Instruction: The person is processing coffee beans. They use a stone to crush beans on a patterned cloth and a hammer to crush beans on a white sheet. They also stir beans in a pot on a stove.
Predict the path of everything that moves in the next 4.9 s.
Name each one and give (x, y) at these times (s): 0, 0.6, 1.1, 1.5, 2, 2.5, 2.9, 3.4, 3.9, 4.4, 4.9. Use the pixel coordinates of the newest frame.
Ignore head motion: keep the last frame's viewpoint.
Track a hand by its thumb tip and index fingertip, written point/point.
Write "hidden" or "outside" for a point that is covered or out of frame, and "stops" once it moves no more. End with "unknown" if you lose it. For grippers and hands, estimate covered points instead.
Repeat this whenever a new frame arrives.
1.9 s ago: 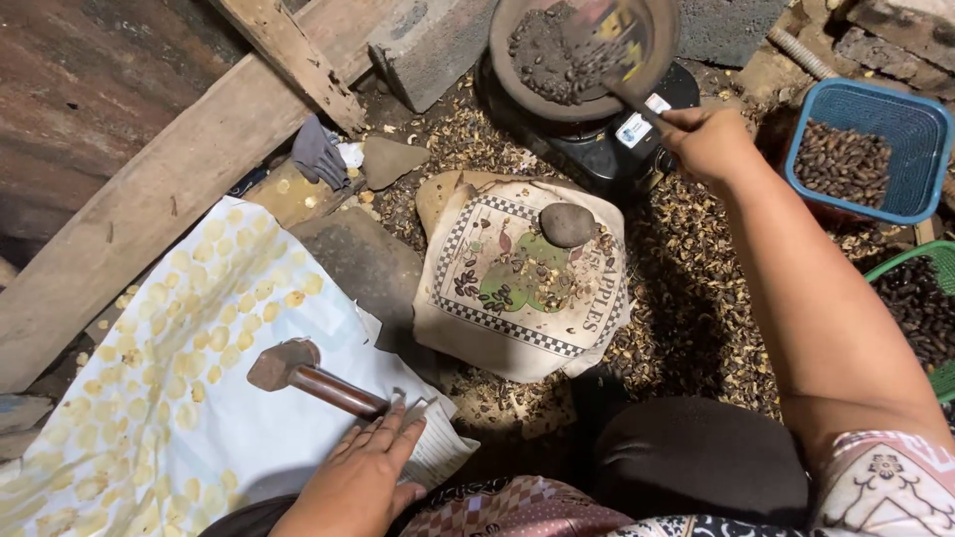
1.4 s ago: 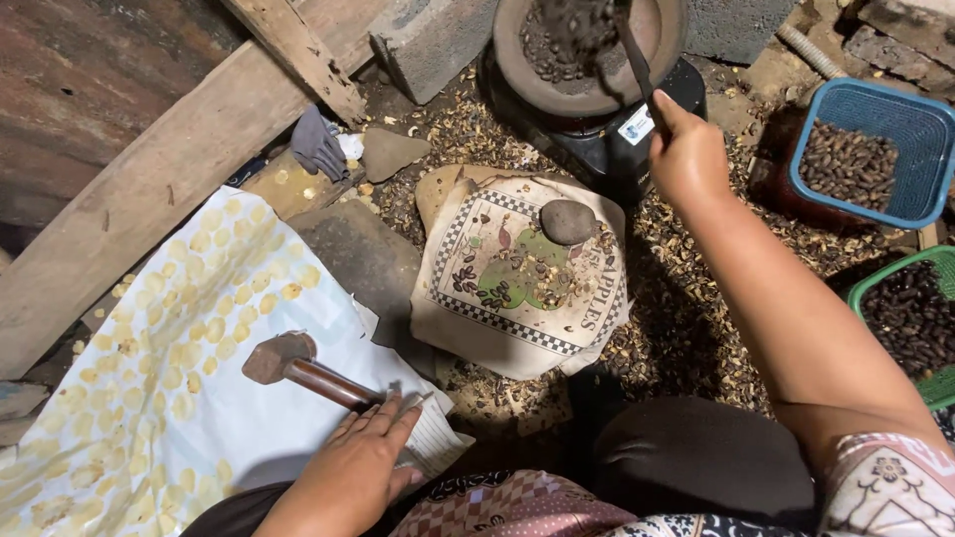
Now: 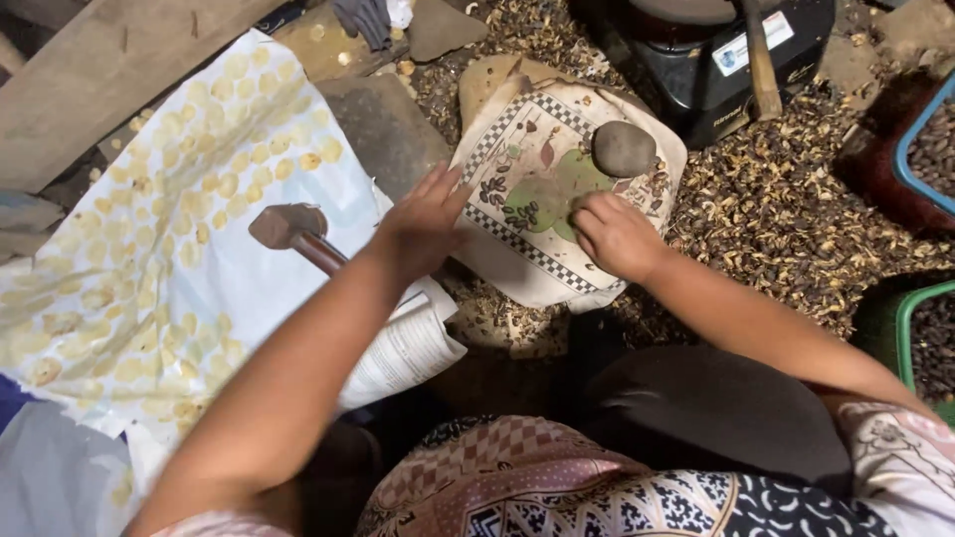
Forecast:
round grey stone: (624, 149) (643, 153) (598, 200) (591, 208) (595, 198) (585, 198) (570, 192) (567, 185) (550, 196) (557, 182) (568, 177)
left hand: (465, 241)/(469, 184) (545, 218)/(549, 201) (541, 214)/(534, 160) (549, 206)/(551, 189) (557, 212)/(549, 195) (536, 202)/(537, 190) (540, 210)/(533, 174) (528, 197)/(530, 186) (526, 201)/(516, 173) (522, 194)/(521, 180) (534, 199)/(524, 174)
right hand: (570, 230)/(571, 220) (625, 164)/(635, 128) (587, 204)/(598, 163) (582, 216)/(590, 183) (586, 208)/(594, 169) (575, 215)/(579, 180) (562, 205)/(567, 166) (562, 199)/(565, 169) (543, 212)/(538, 179) (552, 196)/(551, 163) (559, 192)/(566, 153)

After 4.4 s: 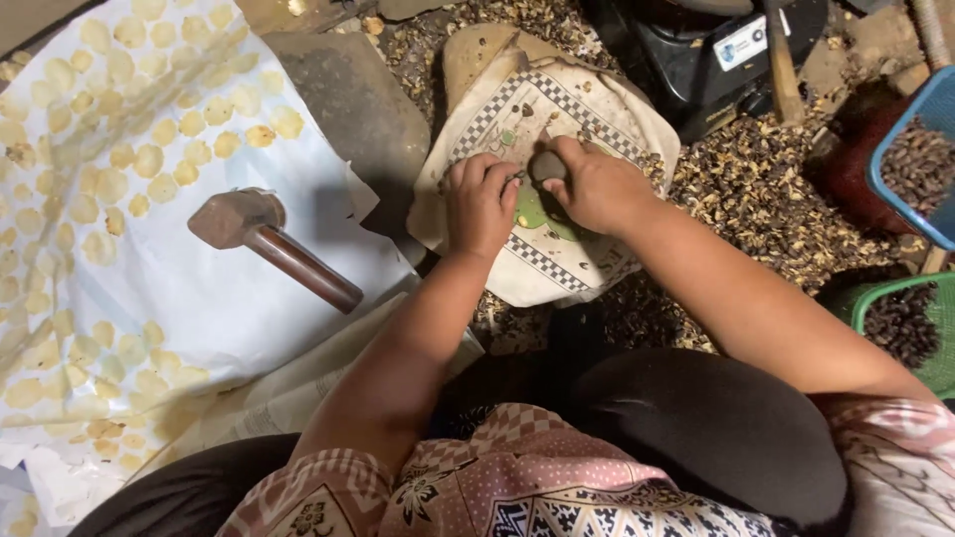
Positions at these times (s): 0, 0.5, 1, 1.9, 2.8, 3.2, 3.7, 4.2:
round grey stone: (549, 167) (562, 163) (560, 162) (545, 162) (555, 160) (576, 178) (546, 152) (554, 165)
left hand: (517, 182)/(517, 167) (530, 188)/(522, 161) (516, 181)/(516, 167) (507, 186)/(508, 172) (511, 183)/(509, 168) (537, 178)/(532, 160) (526, 193)/(518, 162) (527, 205)/(517, 176)
right hand: (552, 187)/(550, 149) (563, 183)/(570, 140) (565, 183)/(570, 148) (544, 183)/(549, 147) (559, 179)/(564, 139) (580, 204)/(587, 159) (546, 167)/(557, 125) (560, 190)/(561, 149)

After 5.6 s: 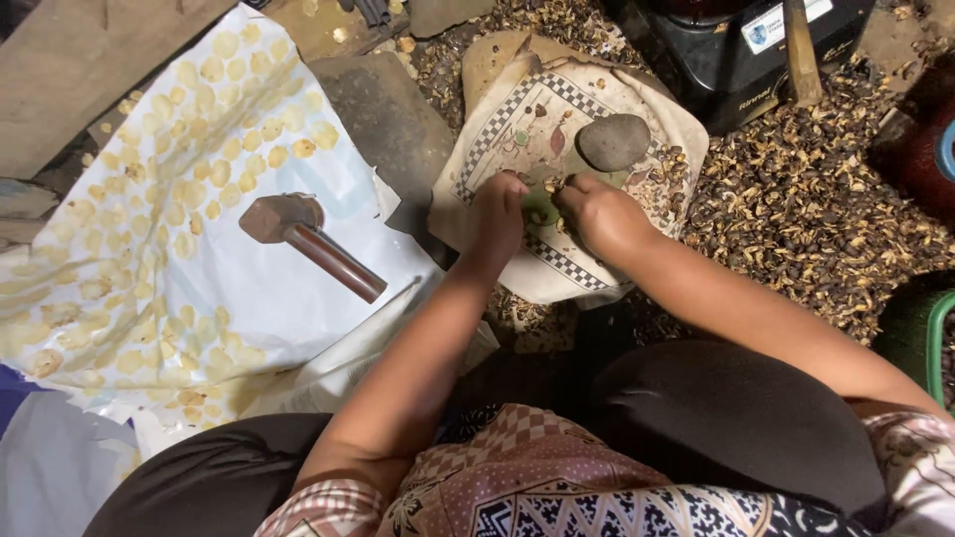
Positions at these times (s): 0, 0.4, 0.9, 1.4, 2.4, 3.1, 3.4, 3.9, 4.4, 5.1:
metal hammer with brown handle: (301, 236) (301, 236) (301, 236) (301, 236) (301, 236) (301, 236) (301, 236) (262, 184) (287, 145) (269, 169)
left hand: (506, 187)/(525, 195) (509, 208)/(521, 215) (517, 245)/(525, 237) (518, 250)/(526, 237) (541, 202)/(571, 196) (336, 157)/(355, 142) (226, 206)/(236, 190) (360, 148)/(362, 144) (334, 161)/(335, 153) (319, 184)/(315, 177)
right hand: (564, 213)/(569, 208) (557, 220)/(564, 211) (552, 181)/(562, 175) (534, 216)/(532, 208) (600, 173)/(591, 195) (672, 147)/(664, 135) (385, 240)/(417, 210) (374, 171)/(418, 155) (389, 156)/(426, 147) (375, 163)/(403, 135)

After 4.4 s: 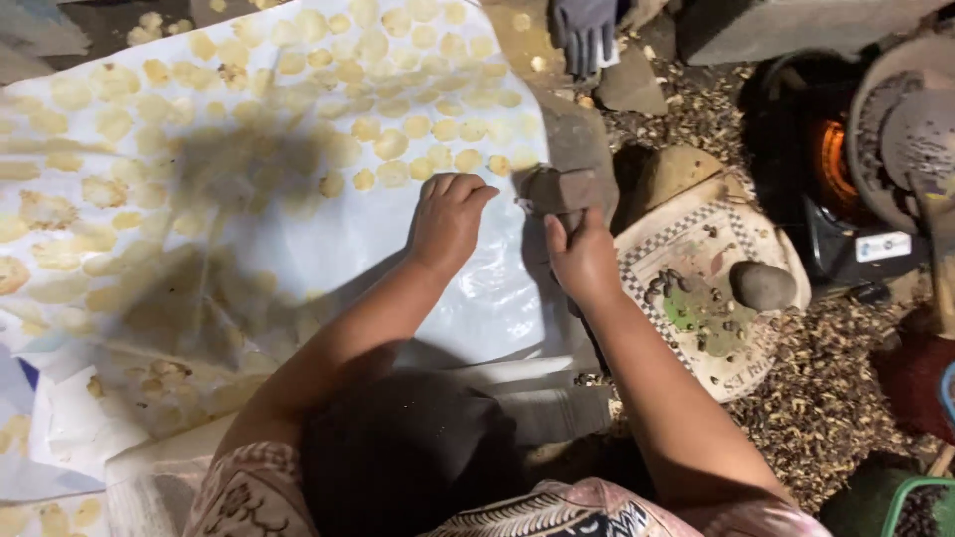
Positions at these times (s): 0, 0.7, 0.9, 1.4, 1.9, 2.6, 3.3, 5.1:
metal hammer with brown handle: (567, 213) (536, 219) (554, 207) (512, 204) (482, 207) (490, 175) (481, 183) (547, 142)
white sheet with flat yellow chips: (284, 201) (284, 201) (284, 201) (284, 201) (274, 235) (335, 152) stops
left hand: (489, 200)/(495, 194) (462, 215)/(466, 208) (472, 197)/(470, 197) (445, 208)/(452, 201) (413, 201)/(397, 184) (422, 216)/(407, 175) (405, 209)/(409, 197) (421, 260)/(377, 192)
right hand: (547, 222)/(576, 227) (531, 222)/(562, 207) (545, 212)/(561, 218) (508, 215)/(535, 213) (477, 220)/(506, 205) (474, 188)/(494, 199) (459, 205)/(483, 209) (688, 227)/(711, 221)

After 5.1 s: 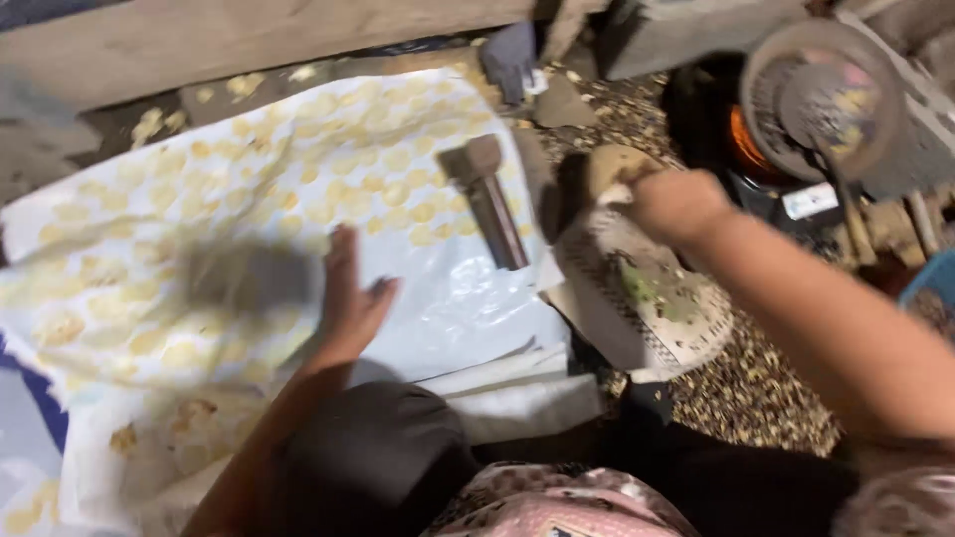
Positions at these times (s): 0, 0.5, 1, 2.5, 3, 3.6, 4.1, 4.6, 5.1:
perforated metal spatula with wooden handle: (830, 161) (891, 151) (917, 143) (946, 122) (950, 125) outside outside outside outside
right hand: (616, 212)/(636, 206) (887, 210)/(887, 226) (896, 201)/(894, 176) (887, 203)/(896, 175) (882, 205)/(892, 176) (900, 204)/(902, 179) (857, 196)/(861, 191) (735, 273)/(736, 285) (713, 254)/(723, 214)

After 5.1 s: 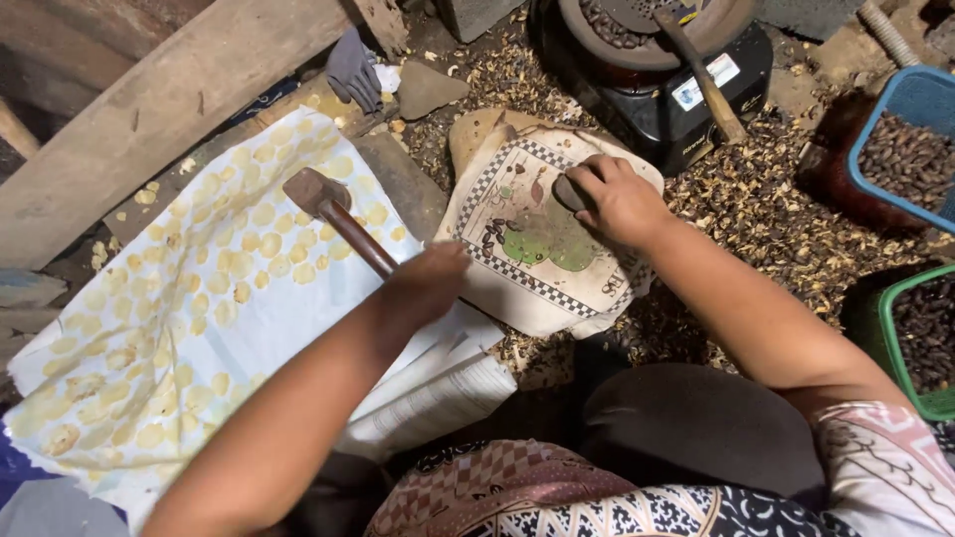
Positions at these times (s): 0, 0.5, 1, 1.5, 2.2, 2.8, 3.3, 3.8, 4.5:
round grey stone: (577, 189) (526, 228) (578, 216) (543, 208) (554, 230) (540, 200) (545, 213) (548, 212) (522, 223)
left hand: (476, 275)/(472, 256) (497, 238)/(497, 216) (527, 232)/(525, 221) (506, 230)/(505, 223) (526, 234)/(515, 227) (506, 236)/(506, 222) (526, 236)/(513, 223) (508, 242)/(507, 228) (504, 239)/(502, 223)
right hand: (582, 214)/(571, 169) (529, 249)/(523, 218) (578, 231)/(588, 199) (544, 224)/(542, 191) (556, 247)/(558, 222) (541, 222)/(543, 193) (549, 233)/(555, 206) (549, 230)/(555, 203) (532, 238)/(528, 211)

